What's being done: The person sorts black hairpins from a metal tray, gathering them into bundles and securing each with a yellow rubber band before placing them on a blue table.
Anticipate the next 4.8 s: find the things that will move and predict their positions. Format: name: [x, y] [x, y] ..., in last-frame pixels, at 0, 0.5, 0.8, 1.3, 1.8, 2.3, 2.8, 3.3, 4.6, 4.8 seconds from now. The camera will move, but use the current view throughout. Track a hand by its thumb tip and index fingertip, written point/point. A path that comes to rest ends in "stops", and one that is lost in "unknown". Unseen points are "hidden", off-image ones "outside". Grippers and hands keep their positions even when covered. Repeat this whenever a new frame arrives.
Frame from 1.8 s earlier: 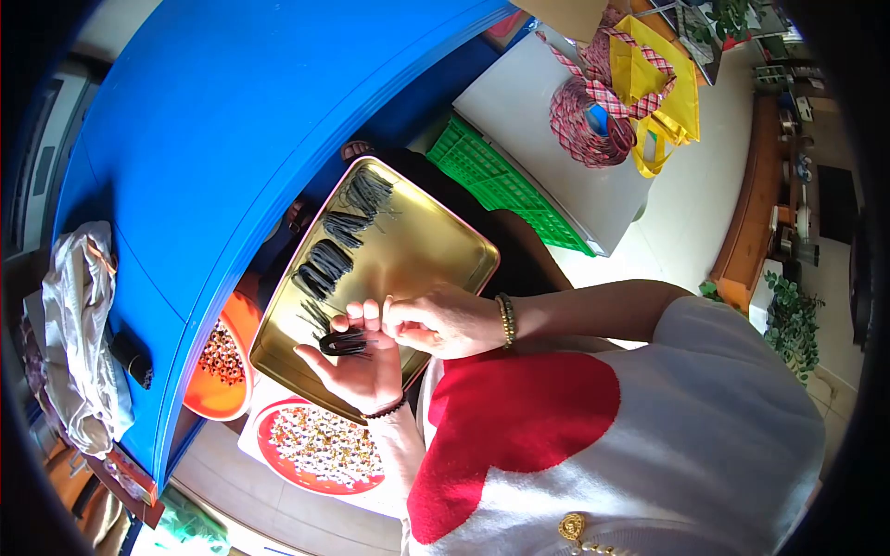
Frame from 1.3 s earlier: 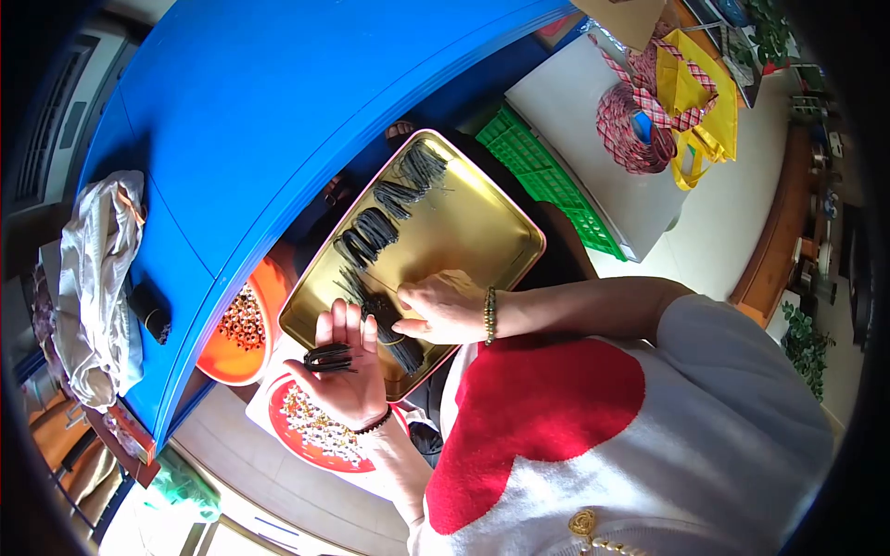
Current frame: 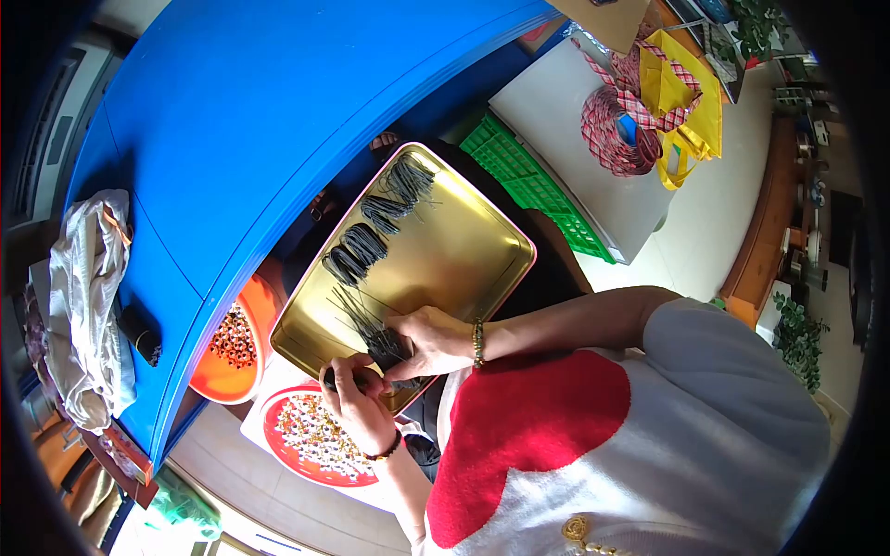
large black hairpin bundle with yellow band: [388, 347] [418, 291] [422, 292] [426, 288] [426, 283] [422, 294] [413, 312] [410, 322] [408, 338] [409, 337]
small bunch of bent black hairpins: [334, 378] [313, 323] [313, 302] [325, 300] stops
small bunch of black hairpins: hidden [360, 312] [360, 312] [360, 312] [360, 306] [384, 345] hidden hidden [387, 303] [391, 301]
left hand: [336, 361]/[356, 363] [322, 308]/[308, 316] [323, 290]/[293, 300] [377, 313]/[364, 337] [372, 325]/[372, 332] [387, 351]/[392, 352] [392, 327]/[390, 326] [393, 344]/[335, 325] [431, 326]/[399, 304] [434, 326]/[394, 299]
right hand: [391, 380]/[395, 344] [412, 306]/[416, 284] [419, 304]/[426, 284] [425, 300]/[427, 276] [431, 299]/[435, 271] [429, 311]/[432, 281] [427, 330]/[420, 295] [426, 341]/[422, 306] [373, 318]/[376, 305] [377, 321]/[384, 308]

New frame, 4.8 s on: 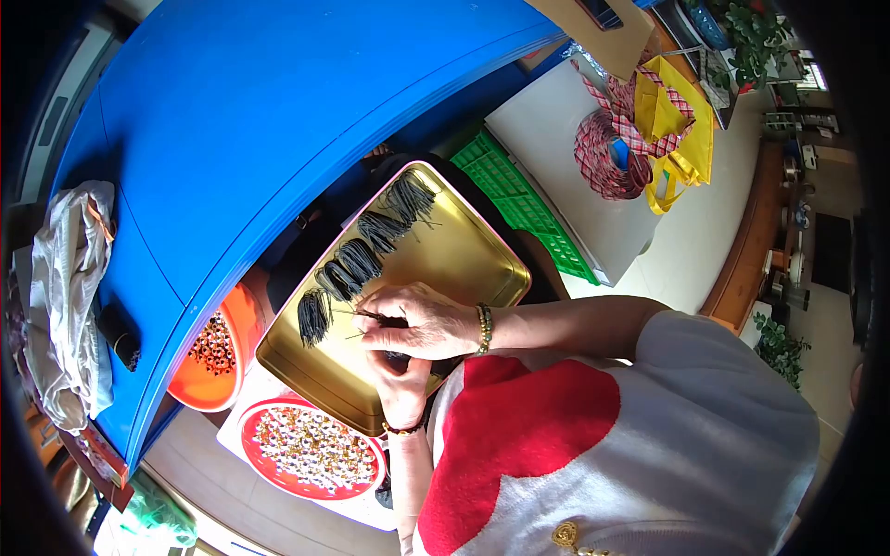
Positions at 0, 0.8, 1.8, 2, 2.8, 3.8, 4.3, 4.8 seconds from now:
large black hairpin bundle with yellow band: [396, 356] [388, 324] [144, 187] [165, 180] [205, 191] stops
small bunch of black hairpins: [382, 321] [375, 295] [373, 312] [370, 328] [397, 360] [413, 321] [410, 256] [411, 277]
left hand: [423, 346]/[383, 317] [431, 317]/[414, 305] [172, 154]/[149, 178] [197, 152]/[154, 173] [340, 344]/[359, 326] [373, 314]/[403, 269] [396, 301]/[398, 261] [403, 328]/[412, 281]
right hand: [368, 340]/[374, 327] [373, 275]/[377, 286] [384, 316]/[392, 305] [388, 323]/[396, 312] [409, 364]/[411, 348] [401, 325]/[402, 312] [386, 267]/[388, 282] [384, 294]/[380, 303]

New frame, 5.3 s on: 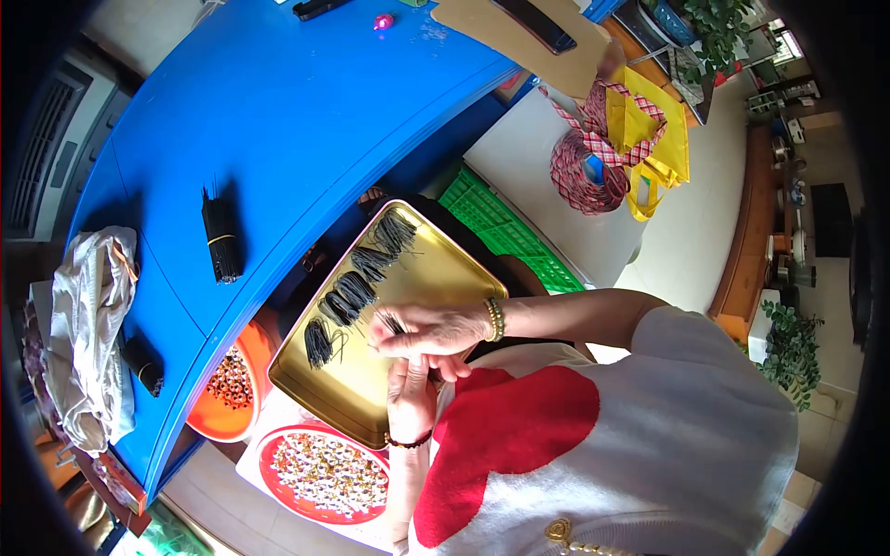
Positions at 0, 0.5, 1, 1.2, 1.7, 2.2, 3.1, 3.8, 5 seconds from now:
small bunch of black hairpins: [394, 327] [415, 357] [411, 357] [379, 331] [234, 151] [274, 143] [308, 227] [327, 246] [370, 292]
left hand: [417, 354]/[437, 357] [429, 359]/[450, 364] [425, 355]/[445, 364] [396, 340]/[416, 332] [263, 145]/[254, 124] [290, 146]/[287, 134] [303, 228]/[320, 242] [308, 240]/[314, 244] [353, 292]/[361, 278]
right hand: [383, 347]/[397, 355] [380, 349]/[366, 343] [390, 339]/[386, 363] [391, 354]/[372, 317] [245, 164]/[230, 136] [272, 145]/[270, 143] [311, 217]/[303, 206] [340, 226]/[344, 226] [386, 305]/[398, 330]

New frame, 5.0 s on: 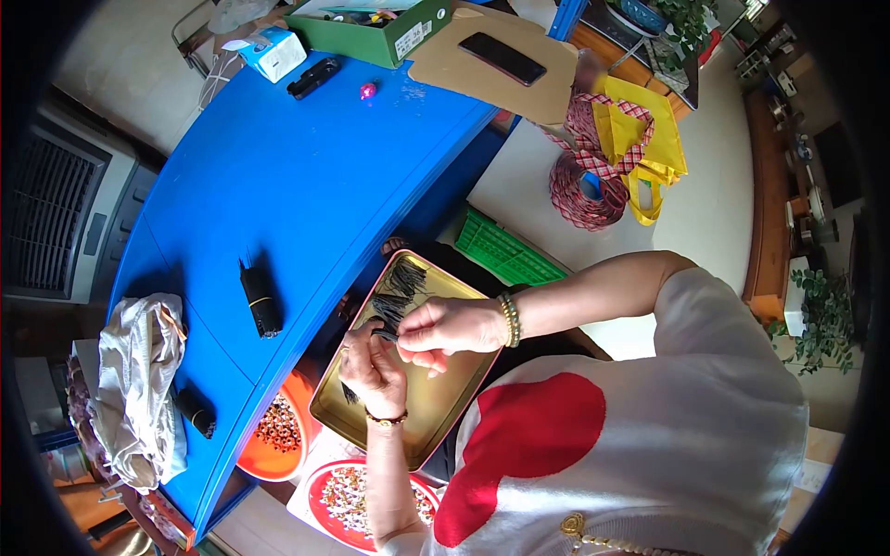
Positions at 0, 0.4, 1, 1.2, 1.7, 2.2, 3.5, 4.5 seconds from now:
small bunch of bent black hairpins: [349, 392] [349, 392] [349, 392] [349, 392] [349, 392] [349, 392] [350, 376] [347, 369]
small bunch of black hairpins: [385, 334] [382, 335] [389, 348] [387, 354] [394, 355] [400, 364] [390, 355] [360, 366]
left hand: [372, 335]/[377, 323] [363, 341]/[378, 323] [375, 356]/[393, 339] [373, 362]/[391, 344] [373, 368]/[385, 348] [381, 369]/[394, 354] [364, 377]/[336, 377] [350, 374]/[356, 376]
right hand: [398, 343]/[411, 362] [397, 333]/[409, 350] [408, 365]/[400, 368] [406, 371]/[405, 374] [406, 372]/[414, 345] [409, 375]/[411, 362] [390, 350]/[411, 368] [365, 368]/[382, 387]

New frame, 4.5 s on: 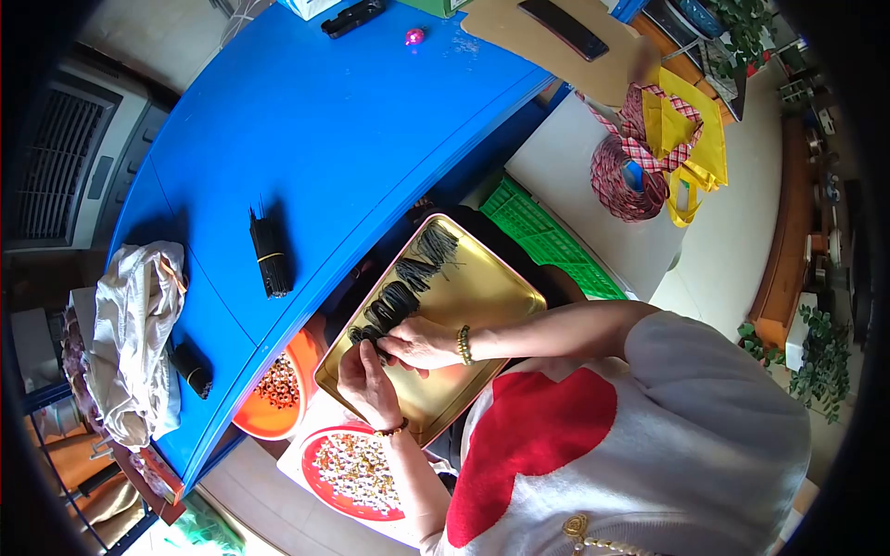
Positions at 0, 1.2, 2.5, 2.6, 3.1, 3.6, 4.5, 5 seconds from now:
large black hairpin bundle with yellow band: [271, 254] [265, 250] [270, 236] [271, 233] [273, 227] [273, 228] [273, 225] [237, 237]
small bunch of black hairpins: hidden hidden hidden hidden hidden hidden [211, 183] [276, 144]
left hand: [364, 345]/[370, 347] [283, 250]/[262, 249] [299, 226]/[279, 216] [304, 228]/[280, 215] [303, 228]/[274, 212] [304, 226]/[272, 211] [306, 223]/[272, 209] [261, 226]/[240, 223]
right hand: [381, 340]/[397, 362] [359, 275]/[363, 264] [285, 226]/[283, 215] [284, 226]/[285, 217] [279, 214]/[284, 210] [265, 214]/[263, 203] [212, 197]/[212, 193] [262, 136]/[268, 139]

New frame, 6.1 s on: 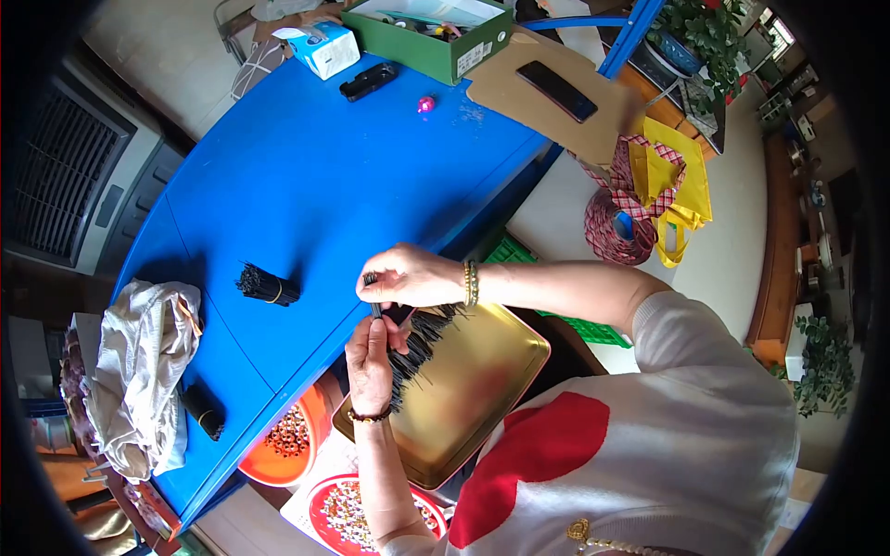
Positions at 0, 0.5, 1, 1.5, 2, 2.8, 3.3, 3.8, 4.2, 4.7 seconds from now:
small bunch of black hairpins: [374, 296] [398, 334] [400, 338] [403, 330] [465, 378] [458, 381] [460, 388] [484, 411] [472, 399] [461, 399]
left hand: [378, 321]/[395, 331] [401, 343]/[409, 354] [401, 344]/[400, 351] [402, 333]/[401, 339] [438, 378]/[439, 361] [456, 379]/[453, 367] [467, 399]/[454, 361] [464, 394]/[472, 379] [458, 396]/[476, 384] [453, 400]/[468, 390]
right hand: [362, 297]/[365, 290] [406, 337]/[420, 321] [421, 332]/[424, 325] [417, 331]/[423, 321] [478, 375]/[477, 404] [464, 393]/[480, 408] [477, 403]/[489, 407] [486, 412]/[486, 414] [473, 412]/[473, 408] [466, 415]/[460, 408]

